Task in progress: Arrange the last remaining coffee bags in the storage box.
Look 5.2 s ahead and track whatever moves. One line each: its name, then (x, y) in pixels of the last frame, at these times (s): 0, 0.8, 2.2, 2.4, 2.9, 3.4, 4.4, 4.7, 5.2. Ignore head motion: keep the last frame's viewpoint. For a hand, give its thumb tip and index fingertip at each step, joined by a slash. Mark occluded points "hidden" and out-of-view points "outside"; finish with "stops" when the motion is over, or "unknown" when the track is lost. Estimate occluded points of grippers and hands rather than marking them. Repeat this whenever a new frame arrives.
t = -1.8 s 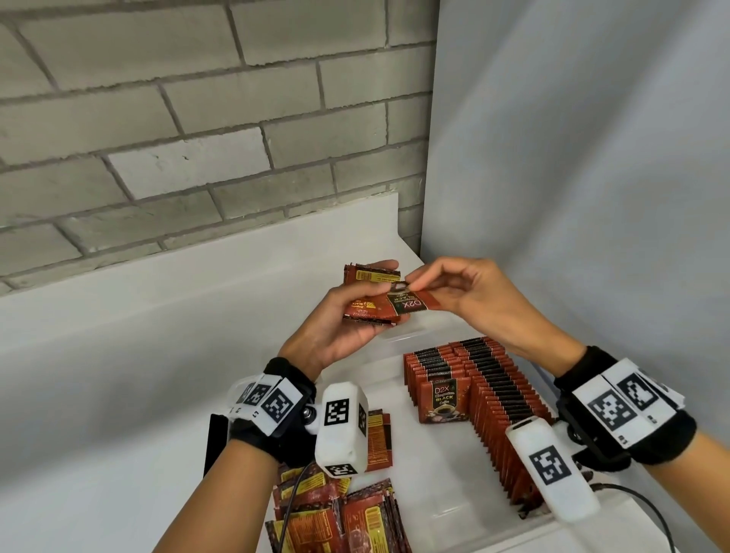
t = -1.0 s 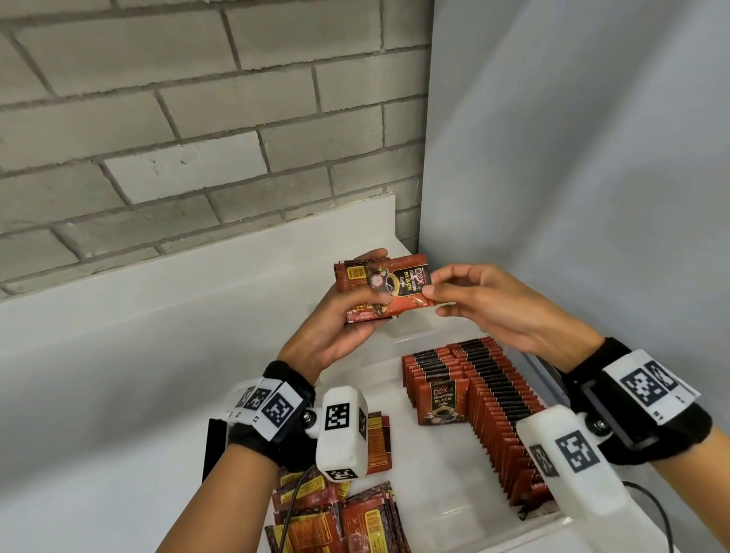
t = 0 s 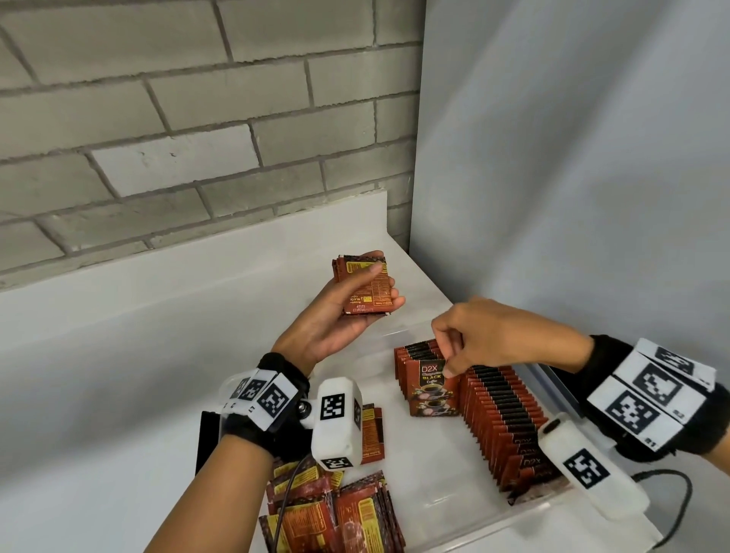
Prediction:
red coffee bag: hidden hidden (383, 250) (390, 266) (384, 274) (401, 329) (439, 402) stops
left hand: (379, 270)/(387, 268) (380, 285)/(389, 264) (352, 246)/(383, 263) (378, 254)/(386, 256) (382, 286)/(385, 250) (372, 258)/(379, 252) (370, 275)/(378, 251) (372, 282)/(381, 256) (386, 288)/(393, 270)
right hand: (438, 375)/(446, 359) (450, 393)/(449, 374) (415, 267)/(419, 258) (407, 282)/(412, 271) (410, 276)/(415, 264) (426, 327)/(424, 320) (452, 396)/(454, 376) (448, 395)/(453, 374) (391, 301)/(396, 289)

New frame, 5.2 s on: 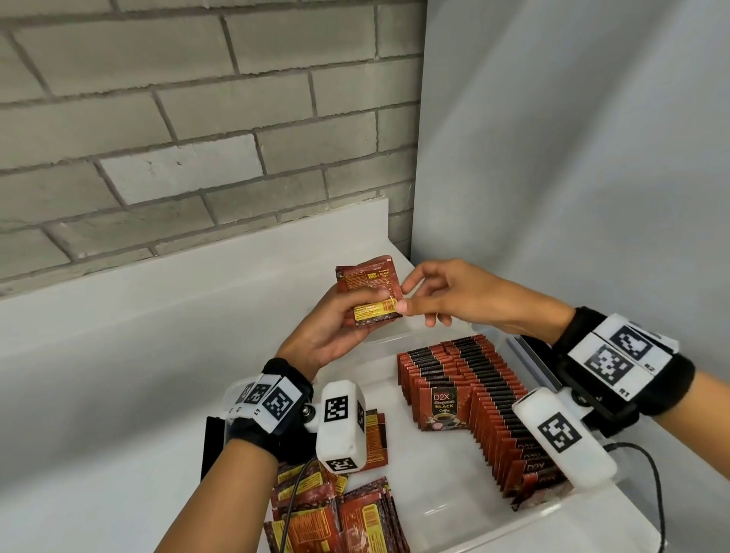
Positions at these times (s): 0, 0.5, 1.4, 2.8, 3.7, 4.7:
small stack of red coffee bags: (365, 294) (367, 297) (359, 285) (361, 289) (410, 294) (387, 381)
red coffee bag: (374, 286) (388, 259) (392, 296) (436, 392) (440, 415) (435, 404)
left hand: (389, 294)/(396, 277) (340, 247)/(398, 266) (382, 281)/(390, 264) (370, 270)/(389, 265) (412, 314)/(440, 301) (402, 409)/(403, 395)
right hand: (394, 307)/(398, 295) (405, 276)/(410, 268) (397, 305)/(395, 326) (444, 389)/(444, 373) (459, 443)/(472, 452) (428, 435)/(427, 412)

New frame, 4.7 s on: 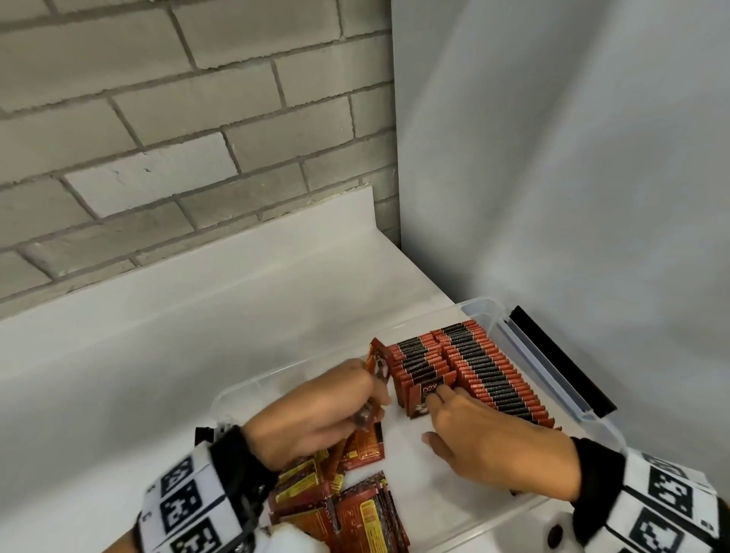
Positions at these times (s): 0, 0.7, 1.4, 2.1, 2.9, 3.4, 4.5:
small stack of red coffee bags: (375, 376) (400, 388) (374, 378) (398, 402) (393, 401) (392, 397) (375, 388)
left hand: (392, 403)/(393, 389) (416, 405)/(435, 382) (397, 399)/(397, 381) (417, 410)/(430, 384) (413, 413)/(427, 384) (410, 406)/(422, 377) (392, 403)/(406, 376)
right hand: (421, 426)/(421, 403) (423, 419)/(426, 417) (441, 385)/(441, 396) (442, 361)/(437, 335) (434, 364)/(424, 348) (458, 425)/(460, 432) (424, 416)/(420, 409)

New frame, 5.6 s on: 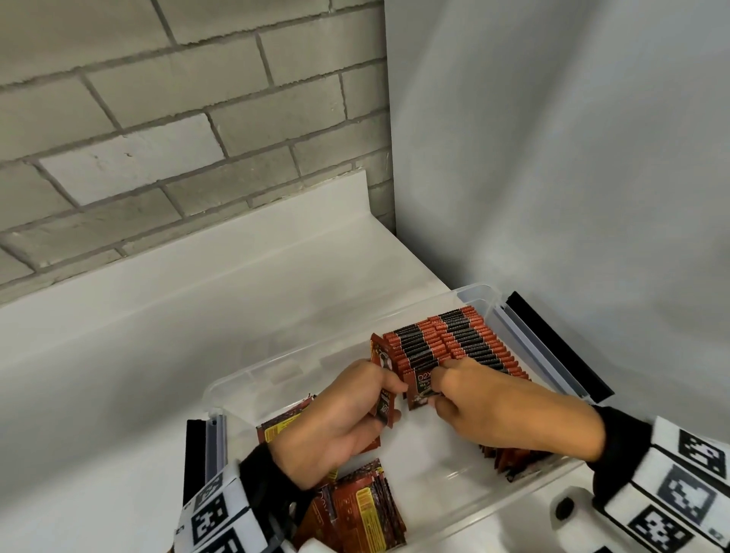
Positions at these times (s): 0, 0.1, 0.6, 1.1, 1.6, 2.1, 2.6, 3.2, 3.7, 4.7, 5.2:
small stack of red coffee bags: (383, 379) (390, 385) (383, 370) (367, 366) (379, 321) (376, 328) (369, 315) (369, 314) (382, 312) (427, 350) (409, 340)
red coffee bag: hidden hidden hidden hidden (388, 326) (403, 324) (414, 317) (429, 383) (428, 387) (431, 392) (431, 392)
left hand: (404, 391)/(418, 367) (409, 396)/(426, 374) (402, 384)/(414, 359) (393, 378)/(394, 360) (414, 329)/(420, 316) (423, 324)/(428, 317) (410, 321)/(410, 305) (384, 305)/(386, 298) (394, 308)/(396, 295) (424, 335)/(440, 310) (411, 334)/(407, 281)
right hand: (426, 395)/(434, 405) (434, 396)/(445, 411) (434, 389)/(438, 406) (444, 387)/(440, 406) (420, 341)/(415, 336) (432, 331)/(436, 324) (434, 341)/(435, 325) (443, 365)/(426, 354) (439, 373)/(430, 364) (448, 341)/(436, 323) (443, 346)/(437, 327)

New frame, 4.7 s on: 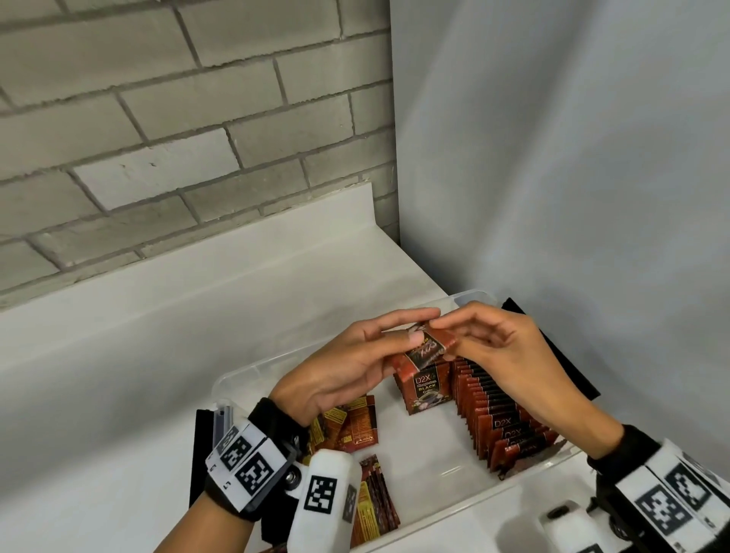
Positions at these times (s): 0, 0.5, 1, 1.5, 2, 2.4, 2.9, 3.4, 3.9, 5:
small stack of red coffee bags: (422, 348) (406, 338) (429, 390) (430, 393) (440, 392) (440, 392) (440, 392) (440, 392) hidden hidden
bunch of loose red and yellow coffee bags: (339, 425) (339, 425) (339, 425) (339, 425) (339, 425) (339, 425) (339, 425) (339, 425) (339, 425) (311, 415)
left hand: (421, 334)/(436, 312) (409, 334)/(406, 285) (386, 296)/(400, 288) (389, 391)/(400, 367) (417, 440)/(434, 410) (467, 444)/(504, 409) (478, 463)/(527, 426) (477, 470)/(529, 438) (313, 397)/(335, 374) (302, 416)/(309, 376)
right hand: (442, 340)/(432, 323) (438, 344)/(433, 328) (433, 377)/(428, 367) (438, 370)/(431, 352) (519, 328)/(500, 330) (508, 423)/(458, 366) (561, 450)/(479, 412) (546, 443)/(558, 482) (360, 430)/(352, 407) (329, 391)/(329, 378)

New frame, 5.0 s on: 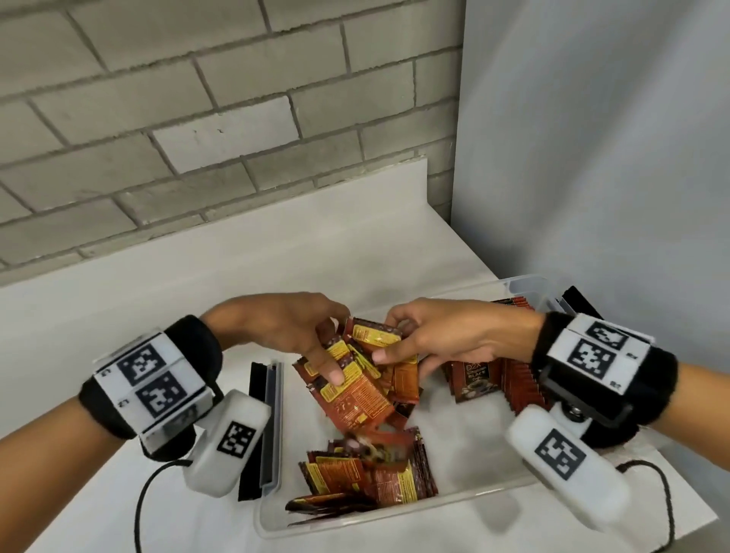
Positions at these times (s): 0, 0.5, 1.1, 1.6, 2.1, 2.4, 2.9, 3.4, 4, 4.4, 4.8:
bunch of loose red and yellow coffee bags: (363, 376) (391, 288) (431, 215) (406, 238) (407, 236) (409, 237) (417, 235) (405, 236) (404, 233) (406, 225) (414, 227)
left hand: (349, 380)/(356, 344) (384, 280)/(388, 261) (391, 207)/(431, 210) (395, 222)/(418, 226) (401, 240)/(404, 224) (405, 244)/(404, 226) (408, 244)/(409, 227) (405, 235)/(402, 224) (377, 224)/(391, 219) (400, 242)/(395, 221) (387, 222)/(399, 219)
right hand: (376, 360)/(376, 347) (385, 298)/(370, 269) (430, 222)/(445, 160) (397, 243)/(410, 194) (421, 220)/(430, 207) (426, 219)/(431, 219) (451, 201)/(457, 202) (424, 228)/(423, 219) (423, 231)/(427, 219) (435, 218)/(434, 218) (438, 213)/(440, 208)

